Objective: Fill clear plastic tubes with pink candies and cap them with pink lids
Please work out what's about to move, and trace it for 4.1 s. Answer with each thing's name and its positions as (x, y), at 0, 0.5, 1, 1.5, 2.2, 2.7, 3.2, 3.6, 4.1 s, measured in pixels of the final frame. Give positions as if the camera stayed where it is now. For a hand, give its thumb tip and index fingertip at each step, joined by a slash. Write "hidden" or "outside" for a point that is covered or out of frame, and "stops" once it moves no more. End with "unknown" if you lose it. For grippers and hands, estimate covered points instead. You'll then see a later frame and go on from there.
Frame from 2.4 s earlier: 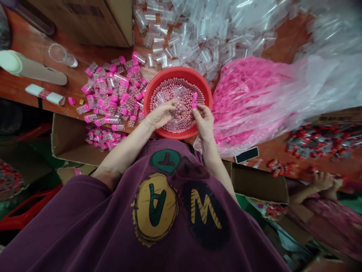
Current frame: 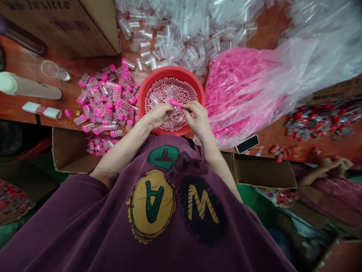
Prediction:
clear plastic tube: (175, 113) (176, 113) (177, 117) (180, 124) (182, 122) (173, 125) hidden hidden hidden
pink lid: (176, 104) (178, 104) (179, 108) (185, 118) (186, 115) (174, 119) hidden hidden hidden
left hand: (175, 110)/(178, 109) (181, 112)/(182, 109) (188, 109)/(184, 113) (189, 122)/(186, 124) (185, 114)/(186, 117) (177, 119)/(176, 123) (135, 103)/(131, 96) (179, 122)/(181, 116) (177, 121)/(179, 118)
right hand: (183, 109)/(179, 108) (183, 108)/(182, 106) (186, 116)/(179, 111) (194, 104)/(179, 107) (174, 128)/(183, 108) (170, 130)/(173, 112) (176, 124)/(175, 115) (181, 116)/(180, 118) (178, 125)/(180, 110)

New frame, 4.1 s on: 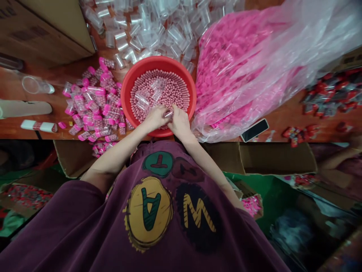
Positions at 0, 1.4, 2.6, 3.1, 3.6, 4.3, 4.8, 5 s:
clear plastic tube: (168, 114) (166, 111) (165, 121) (163, 120) (167, 119) stops
pink lid: hidden (230, 121) (166, 108) (164, 110) (173, 104) (166, 108) stops
left hand: (168, 117)/(170, 114) (168, 104)/(171, 104) (165, 113)/(167, 117) (163, 112)/(167, 116) (168, 127)/(173, 115) (174, 112)/(173, 113) stops
right hand: (171, 122)/(170, 105) (226, 118)/(226, 116) (171, 115)/(168, 107) (169, 115)/(167, 108) (177, 110)/(175, 103) (173, 113)/(169, 106) (174, 115)/(168, 108) (174, 117)/(168, 109)

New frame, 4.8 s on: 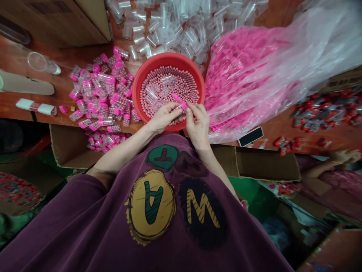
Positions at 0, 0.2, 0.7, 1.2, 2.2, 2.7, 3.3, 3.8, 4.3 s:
clear plastic tube: (179, 113) (180, 114) (180, 115) (184, 121) (183, 111) (183, 115) (180, 116) (172, 121) hidden
pink lid: (180, 102) (182, 103) (182, 104) (191, 115) (190, 105) (189, 108) (186, 111) (174, 115) hidden
left hand: (188, 108)/(185, 108) (188, 107)/(186, 108) (190, 108)/(187, 109) (195, 120)/(189, 121) (192, 111)/(187, 105) (195, 110)/(191, 115) (190, 112)/(188, 115) (179, 115)/(177, 119) (112, 94)/(101, 84)

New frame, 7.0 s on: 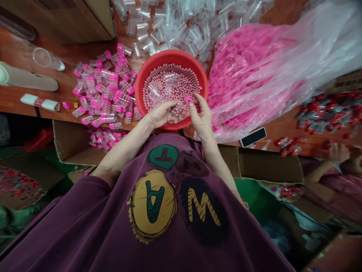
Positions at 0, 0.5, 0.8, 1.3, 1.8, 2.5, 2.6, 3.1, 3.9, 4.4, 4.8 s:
clear plastic tube: (179, 110) (175, 112) (175, 113) (178, 114) (178, 115) (173, 114) (174, 117) (178, 117) hidden hidden hidden
pink lid: (188, 100) (181, 104) (180, 104) (183, 105) (183, 108) (179, 108) (180, 111) (182, 111) hidden hidden hidden
left hand: (179, 101)/(185, 105) (180, 105)/(179, 108) (182, 106)/(182, 109) (184, 107)/(183, 109) (187, 105)/(184, 111) (182, 108)/(180, 112) (182, 111)/(182, 113) (184, 108)/(183, 114) (121, 88)/(130, 92) (177, 111)/(176, 106) (172, 113)/(178, 108)
right hand: (190, 102)/(188, 95) (186, 104)/(181, 99) (182, 106)/(179, 101) (186, 108)/(182, 102) (187, 109)/(181, 105) (187, 111)/(192, 100) (183, 112)/(188, 101) (173, 119)/(178, 103) (173, 115)/(171, 109) (176, 108)/(176, 111) (175, 109)/(177, 111)

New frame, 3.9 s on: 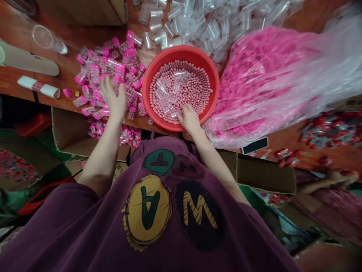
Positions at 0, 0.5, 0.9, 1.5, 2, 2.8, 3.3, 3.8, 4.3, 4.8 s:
clear plastic tube: (178, 113) (181, 109) (181, 111) hidden hidden (191, 108) (191, 116) stops
pink lid: hidden hidden hidden hidden hidden hidden (226, 129) (201, 112) (195, 109) (197, 104)
left hand: (127, 82)/(136, 87) (183, 112)/(183, 107) (177, 114)/(184, 109) (180, 107)/(180, 106) (178, 104)/(178, 106) (194, 110)/(197, 106) (194, 105)/(200, 110) (189, 118)/(196, 115) (189, 116)/(193, 114) (187, 121)/(196, 112)
right hand: (177, 115)/(177, 109) (184, 110)/(183, 112) (181, 110)/(183, 112) (216, 129)/(213, 130) (210, 133)/(213, 129) (211, 131)/(213, 129) (221, 131)/(220, 130) (199, 115)/(199, 107) (197, 117)/(196, 106) (200, 115)/(200, 105)

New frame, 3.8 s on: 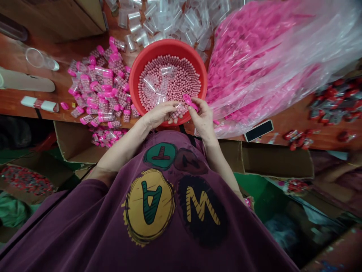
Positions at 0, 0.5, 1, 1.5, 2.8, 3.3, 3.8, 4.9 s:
clear plastic tube: (179, 110) (178, 109) (180, 109) (180, 109) (178, 112) (176, 117) (175, 117) (167, 117)
pink lid: (191, 103) (184, 101) (184, 95) (180, 98) (181, 102) (180, 108) (183, 111) (168, 110)
left hand: (179, 111)/(186, 106) (178, 108)/(183, 106) (177, 114)/(186, 103) (178, 111)/(186, 108) (186, 107)/(186, 105) (187, 115)/(184, 116) (185, 110)/(183, 110) (173, 108)/(170, 111)
right hand: (188, 106)/(188, 98) (186, 108)/(184, 98) (188, 105)/(188, 96) (187, 104)/(184, 97) (188, 104)/(185, 107) (184, 111)/(183, 117) (176, 120)/(181, 106) (165, 120)/(168, 108)

